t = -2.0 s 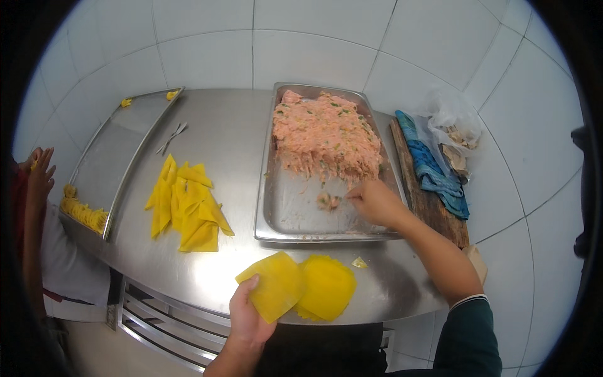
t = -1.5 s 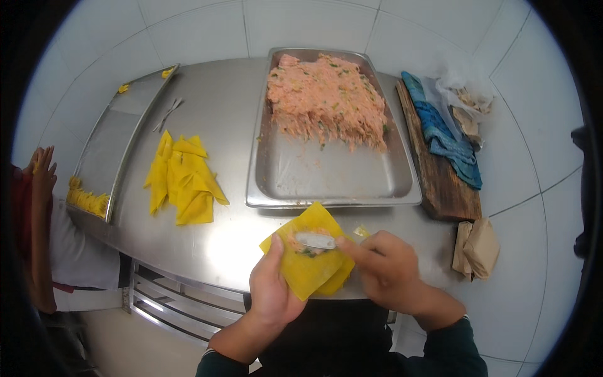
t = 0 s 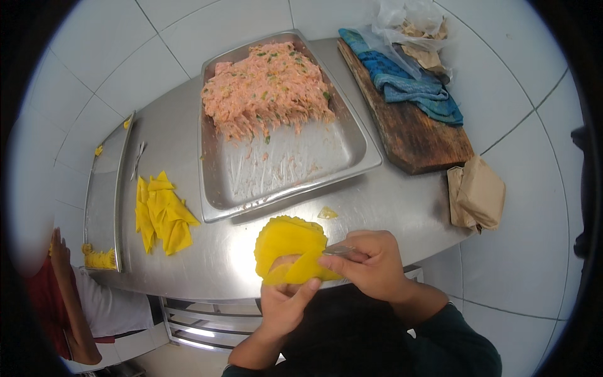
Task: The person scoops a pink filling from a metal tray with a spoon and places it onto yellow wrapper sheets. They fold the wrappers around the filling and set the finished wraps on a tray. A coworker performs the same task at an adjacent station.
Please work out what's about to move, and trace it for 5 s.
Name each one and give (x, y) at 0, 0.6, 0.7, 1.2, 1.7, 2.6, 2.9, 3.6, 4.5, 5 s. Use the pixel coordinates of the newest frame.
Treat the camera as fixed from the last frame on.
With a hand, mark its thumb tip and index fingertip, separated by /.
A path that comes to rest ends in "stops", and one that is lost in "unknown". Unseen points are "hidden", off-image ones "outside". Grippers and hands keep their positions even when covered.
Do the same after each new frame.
small metal spoon: (339, 251) (338, 224) (333, 209) (264, 106) (281, 119) (295, 247) (304, 303) (338, 254) (274, 101) (295, 121)
yellow wrapper sheet: (301, 269) (192, 231) (169, 211) (169, 211) (169, 211) (169, 211) (169, 211) (169, 211) hidden hidden
yellow wrapper sheet: hidden (283, 254) (283, 254) (292, 244) (270, 254) (280, 241) (291, 244) (305, 269) (156, 216) (156, 216)
yellow wrapper sheet: hidden hidden hidden hidden hidden hidden hidden (286, 240) (298, 247) (295, 247)
left hand: (314, 281)/(302, 252) (190, 256)/(187, 246) (196, 259)/(184, 244) (315, 276)/(315, 267) (233, 240)/(245, 238) (228, 240)/(257, 218) (242, 241)/(275, 224) (317, 283)/(310, 251) (293, 257)/(279, 238) (297, 262)/(285, 254)
right hand: (321, 264)/(323, 254) (343, 244)/(333, 225) (344, 221)/(334, 203) (287, 114)/(276, 108) (296, 121)/(294, 120) (334, 258)/(304, 244) (328, 282)/(305, 276) (329, 268)/(330, 255) (293, 112)/(287, 104) (312, 127)/(312, 127)

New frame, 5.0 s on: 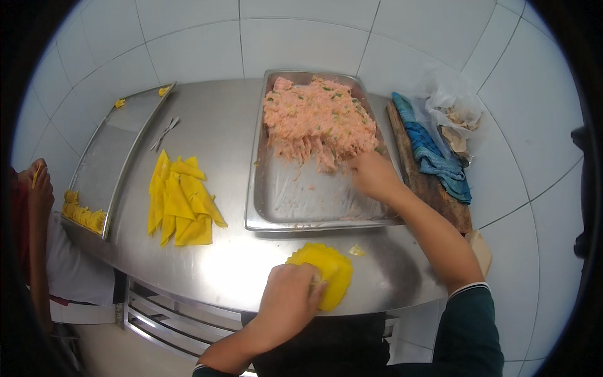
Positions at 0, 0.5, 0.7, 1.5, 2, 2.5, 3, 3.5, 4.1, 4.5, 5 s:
small metal spoon: (341, 162) (328, 149) (335, 161) (320, 274) (332, 334) (359, 275) (336, 255) (311, 132) (321, 146) (320, 167) (362, 211)
yellow wrapper sheet: (320, 273) (238, 279) (228, 276) (308, 271) (318, 284) (322, 294) (275, 276) (196, 212) stops
yellow wrapper sheet: hidden (318, 275) (318, 275) (318, 275) (318, 275) (318, 275) (318, 275) (318, 269) (319, 270) (318, 270) (302, 262)
left hand: (321, 287)/(314, 277) (207, 285)/(225, 257) (194, 279)/(210, 257) (273, 263)/(299, 244) (294, 269)/(318, 259) (343, 306)/(336, 282) (269, 276)/(271, 264) (334, 306)/(336, 292) (333, 300)/(334, 293) (331, 301)/(333, 294) (287, 257)/(296, 258)
right hand: (355, 172)/(352, 172) (343, 158)/(340, 158) (346, 169)/(343, 167) (352, 290)/(335, 272) (337, 309)/(334, 298) (349, 289)/(351, 286) (357, 271)/(350, 254) (327, 144)/(320, 136) (335, 157)/(330, 152) (330, 171)/(326, 167) (375, 216)/(363, 209)

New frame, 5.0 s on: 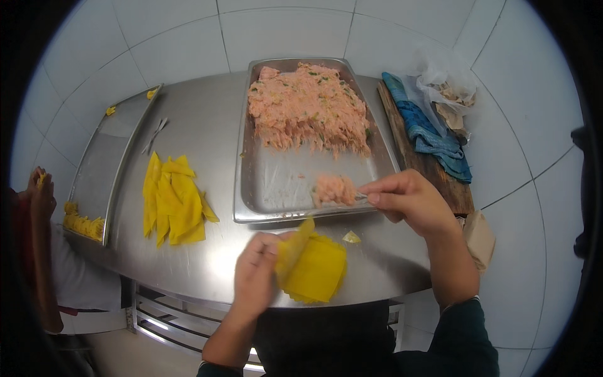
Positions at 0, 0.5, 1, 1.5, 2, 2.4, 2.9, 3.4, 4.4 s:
small metal spoon: (352, 196) (335, 250) (320, 257) (335, 242) (324, 262) (318, 268) (314, 274) (316, 271) (332, 297)
yellow wrapper sheet: (294, 253) (315, 258) (315, 255) (322, 253) (317, 265) (307, 269) (296, 267) (306, 267) (303, 265)
left hand: (277, 248)/(287, 249) (262, 237)/(310, 227) (284, 253)/(312, 230) (318, 274)/(320, 243) (325, 270)/(278, 231) (316, 273)/(269, 244) (289, 271)/(305, 242) (266, 258)/(308, 235) (268, 247)/(300, 237)
right hand: (366, 200)/(353, 194) (373, 264)/(354, 248) (353, 272)/(338, 255) (358, 260)/(349, 243) (356, 279)/(342, 262) (357, 284)/(337, 268) (352, 287)/(333, 272) (351, 286)/(334, 269) (348, 290)/(341, 277)

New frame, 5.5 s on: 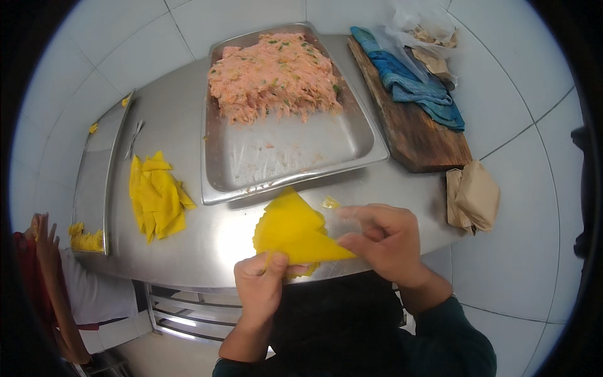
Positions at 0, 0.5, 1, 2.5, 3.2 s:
small metal spoon: (347, 224) (370, 229) (362, 199) (266, 119) (272, 121)
yellow wrapper sheet: (307, 249) (320, 251) (178, 204) (171, 204) (171, 204)
yellow wrapper sheet: (290, 217) (290, 217) (290, 217) (220, 262) (221, 255)
left hand: (282, 257)/(297, 254) (308, 261)/(315, 258) (172, 218)/(163, 209) (198, 258)/(220, 236) (207, 250)/(224, 230)
right hand: (338, 246)/(339, 220) (325, 256)/(321, 244) (363, 222)/(358, 207) (282, 115)/(273, 112) (283, 122)/(277, 119)

